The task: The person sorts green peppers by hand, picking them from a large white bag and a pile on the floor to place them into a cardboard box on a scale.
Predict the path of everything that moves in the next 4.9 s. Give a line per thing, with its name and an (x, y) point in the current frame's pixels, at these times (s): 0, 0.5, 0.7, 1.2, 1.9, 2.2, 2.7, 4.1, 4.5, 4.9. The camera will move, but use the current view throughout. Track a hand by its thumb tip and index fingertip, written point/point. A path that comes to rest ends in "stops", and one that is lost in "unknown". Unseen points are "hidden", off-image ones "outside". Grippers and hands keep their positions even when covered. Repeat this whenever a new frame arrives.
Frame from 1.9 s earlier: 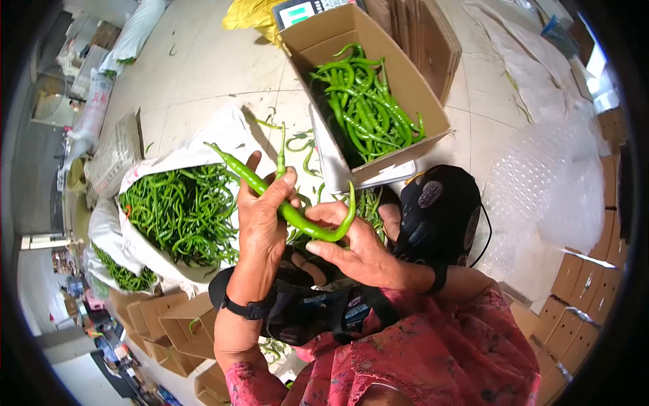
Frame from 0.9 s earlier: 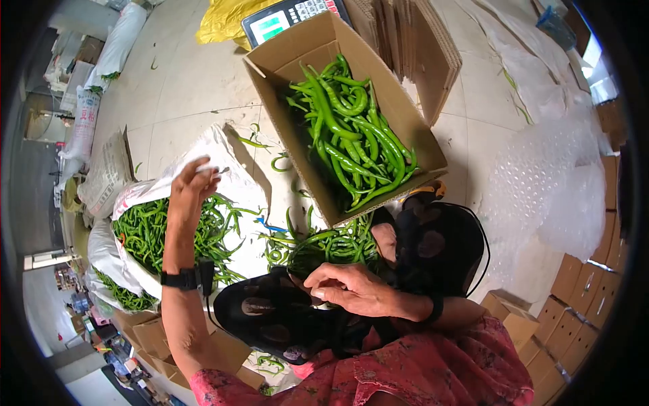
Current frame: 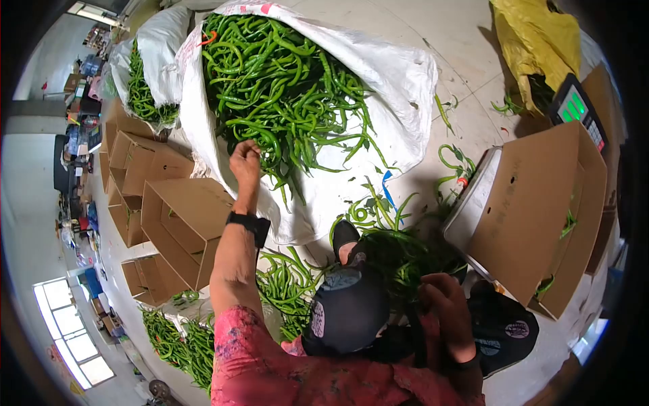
bunch of green peppers: hidden (291, 114) (295, 116) (310, 112) (332, 133) (292, 109) (218, 150) (433, 327) (445, 323) (424, 313)
thick hooked green pepper: hidden hidden hidden hidden hidden hidden (332, 79) (481, 331) (441, 378) (558, 353)
long slender green pepper: hidden hidden hidden hidden hidden hidden hidden (473, 386) (478, 394) (483, 402)
left hand: (253, 151)/(254, 148) (299, 134)/(286, 110) (303, 130)/(290, 110) (305, 129)/(297, 114) (328, 152)/(329, 128) (300, 120)/(303, 106) (225, 209)/(260, 126) (441, 340)/(447, 310) (437, 331)/(453, 305) (440, 318)/(440, 295)
right hand: (429, 291)/(424, 283) (408, 273)/(406, 270) (409, 270)/(407, 267) (409, 268)/(405, 265) (407, 270)/(404, 266) (412, 277)/(406, 271) (452, 298)/(450, 285) (484, 375)/(473, 355) (456, 387)/(451, 372) (527, 388)/(537, 351)

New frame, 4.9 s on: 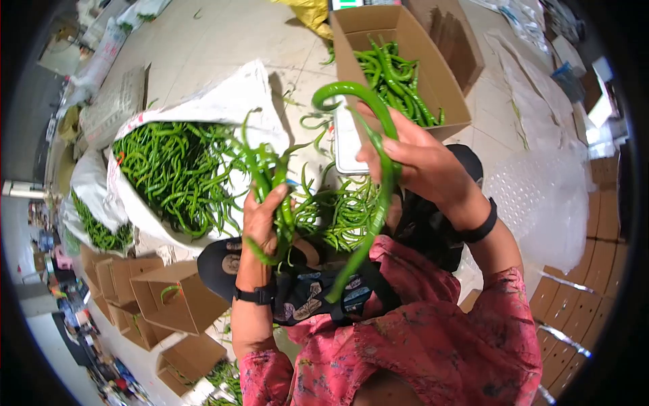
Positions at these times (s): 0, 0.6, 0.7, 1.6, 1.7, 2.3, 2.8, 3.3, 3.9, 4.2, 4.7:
bunch of green peppers: (270, 193) (280, 183) (283, 181) (303, 167) (302, 164) (300, 168) (299, 167) (291, 170) (295, 165) (293, 166) (299, 167)
thick hooked green pepper: (367, 97) (459, 14) (428, 46) hidden hidden hidden hidden hidden hidden hidden (404, 70)
long slender green pepper: (381, 208) (445, 69) (436, 95) hidden hidden (422, 73) (398, 85) (392, 89) (397, 84) (397, 84) hidden
left hand: (285, 188)/(280, 178) (289, 180)/(284, 174) (293, 179)/(287, 174) (314, 172)/(306, 166) (312, 172)/(304, 167) (312, 173)/(304, 169) (313, 173)/(304, 167) (306, 176)/(296, 169) (309, 174)/(298, 166) (310, 174)/(298, 165) (314, 175)/(304, 169)
right hand: (387, 146)/(357, 124) (449, 29)/(436, 21) (431, 59)/(422, 54) (404, 129)/(393, 123) (412, 132)/(400, 128) (408, 67)/(412, 74) (396, 117)/(410, 113) (401, 106)/(412, 96) (403, 100)/(411, 98) (401, 100)/(409, 95) (424, 86)/(411, 83)

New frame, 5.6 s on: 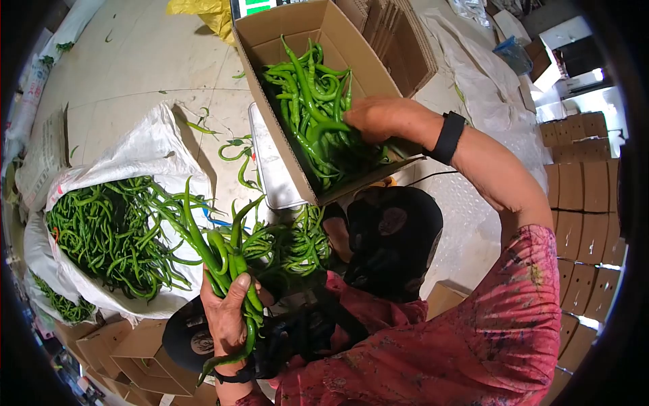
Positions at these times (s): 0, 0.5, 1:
bunch of green peppers: (227, 264) (224, 263) (190, 274)
left hand: (245, 276)/(232, 260) (245, 276)/(231, 257) (202, 284)/(195, 253)
right hand: (366, 141)/(354, 135) (337, 143)/(323, 139) (339, 174)/(332, 166)

